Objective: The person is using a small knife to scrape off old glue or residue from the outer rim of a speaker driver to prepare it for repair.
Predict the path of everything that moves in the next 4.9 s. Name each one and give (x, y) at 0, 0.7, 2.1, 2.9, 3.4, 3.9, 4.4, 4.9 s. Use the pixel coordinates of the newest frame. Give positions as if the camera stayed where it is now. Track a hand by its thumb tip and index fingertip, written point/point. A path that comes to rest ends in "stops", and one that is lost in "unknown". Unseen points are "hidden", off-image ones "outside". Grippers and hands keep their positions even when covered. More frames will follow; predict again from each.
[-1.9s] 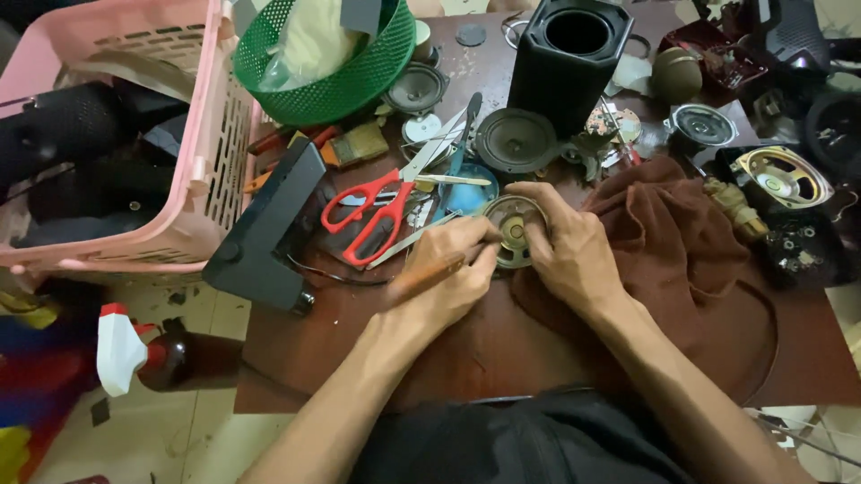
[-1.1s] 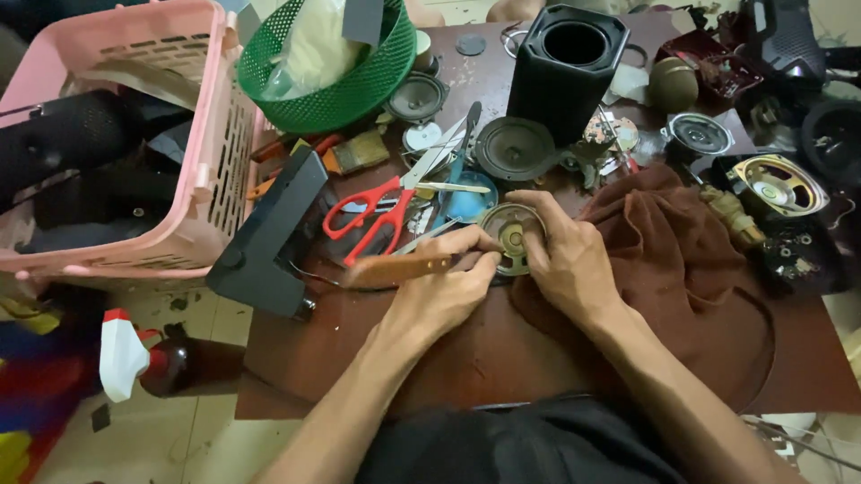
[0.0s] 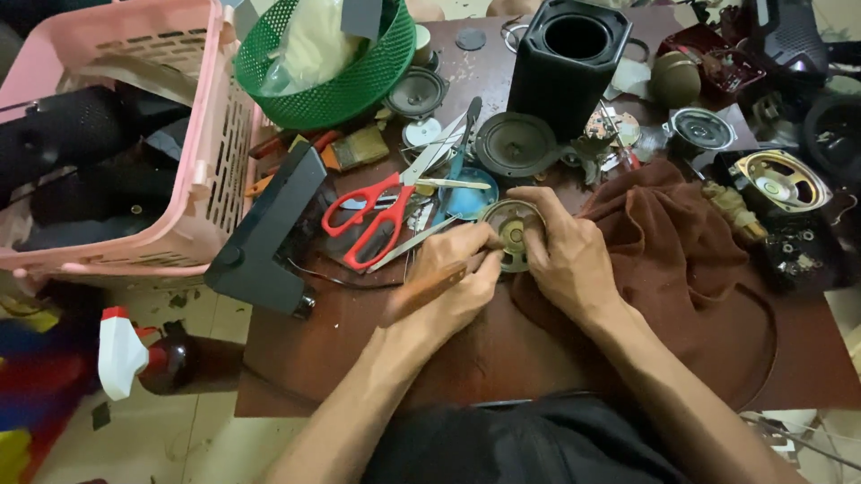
small knife with wooden handle: (441, 281) (429, 270) (383, 233) (408, 260) (433, 270) (445, 267) (438, 256) (429, 235)
left hand: (482, 256)/(493, 253) (493, 261)/(501, 259) (476, 224)/(474, 220) (499, 236)/(498, 230) (503, 247)/(508, 245) (501, 248)/(509, 247) (500, 239)/(508, 239) (495, 237)/(500, 236)
right hand: (531, 224)/(511, 195) (531, 224)/(514, 195) (515, 227)/(515, 220) (502, 261)/(543, 180) (507, 264)/(534, 185) stops

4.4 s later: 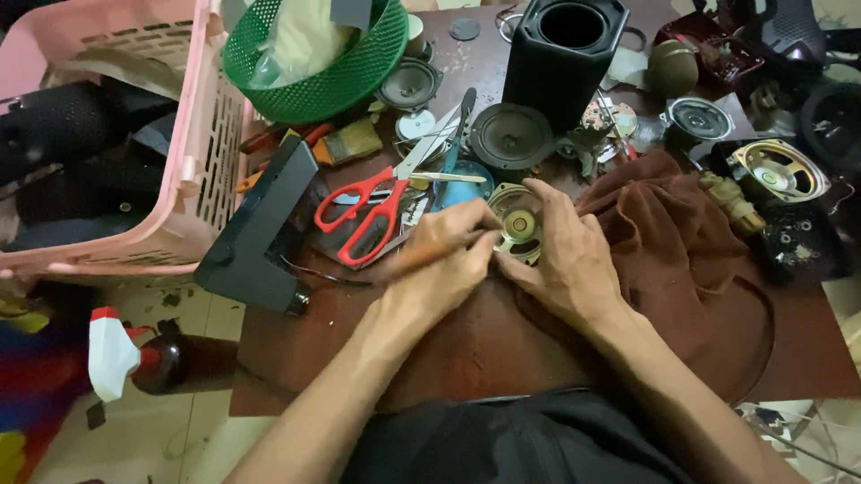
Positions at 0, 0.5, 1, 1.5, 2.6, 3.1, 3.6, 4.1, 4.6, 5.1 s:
small knife with wooden handle: (433, 251) (424, 230) (429, 226) (456, 282) (422, 252) (457, 287) (463, 286) (451, 265) (453, 271) (450, 263)
left hand: (496, 233)/(504, 233) (491, 231)/(496, 230) (511, 239)/(514, 235) (498, 245)/(501, 238) (501, 246)/(501, 244) (499, 249)/(505, 247) (508, 251)/(515, 253) (493, 241)/(501, 245) stops
right hand: (502, 261)/(527, 181) (500, 258)/(534, 182) (508, 257)/(538, 184) (531, 214)/(550, 231) (526, 217)/(543, 252) stops

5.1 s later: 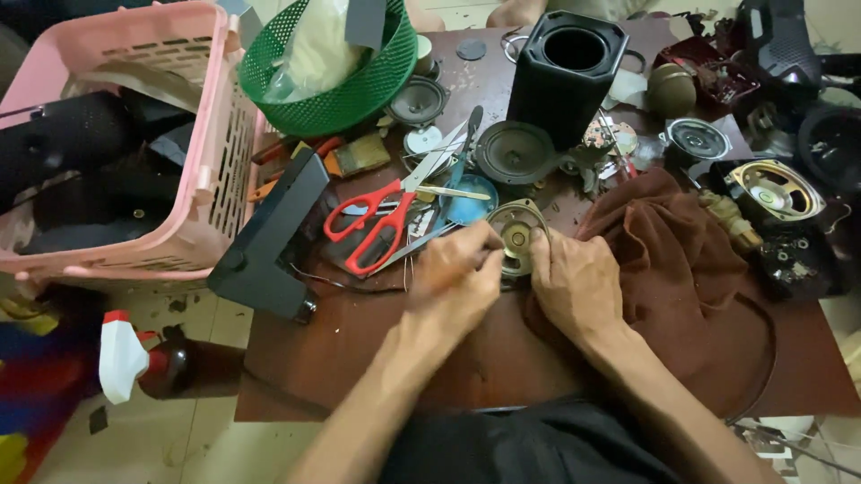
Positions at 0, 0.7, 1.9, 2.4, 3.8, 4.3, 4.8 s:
small knife with wooden handle: (455, 274) (438, 271) (459, 294) (459, 298) (432, 274) (433, 268) (441, 287)
right hand: (527, 232)/(543, 266) (525, 229)/(544, 267) (527, 229)/(544, 264) (527, 229)/(545, 263) (505, 279)/(546, 208) stops

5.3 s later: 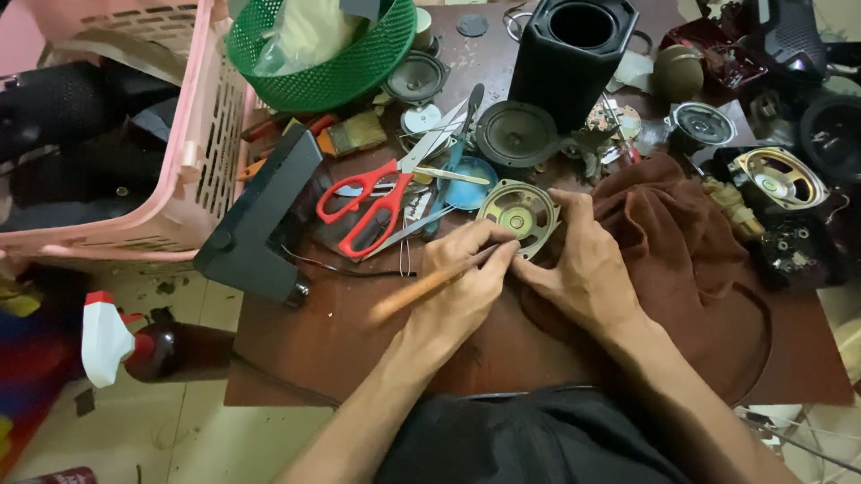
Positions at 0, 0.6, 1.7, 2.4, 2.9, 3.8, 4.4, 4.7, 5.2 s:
small knife with wooden handle: (444, 276) (435, 268) (441, 272) (453, 270) (452, 273) (467, 280) (460, 260) (456, 250) (455, 244)
left hand: (516, 241)/(522, 242) (509, 235)/(518, 233) (517, 243)/(524, 242) (496, 225)/(506, 222) (494, 229)/(501, 227) (520, 225)/(521, 220) (518, 222)/(525, 221) (504, 218)/(510, 213) (503, 216)/(509, 214)

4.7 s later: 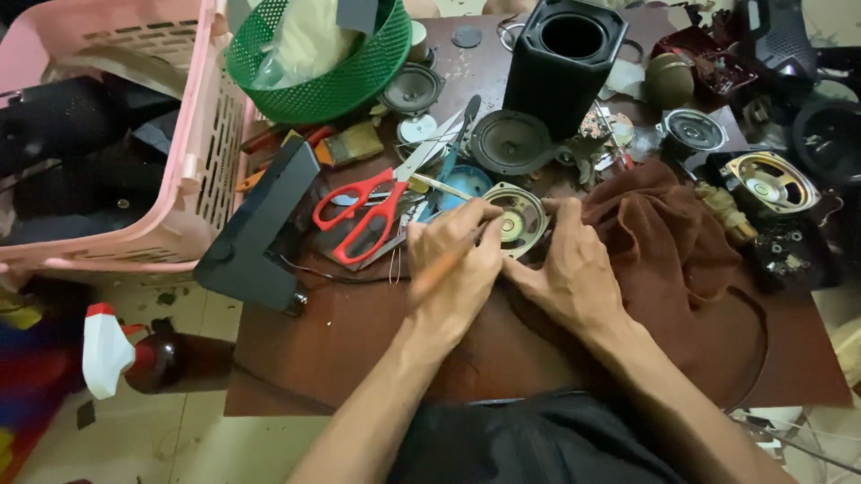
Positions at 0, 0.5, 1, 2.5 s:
small knife with wooden handle: (452, 257) (450, 251) (463, 269) (486, 290)

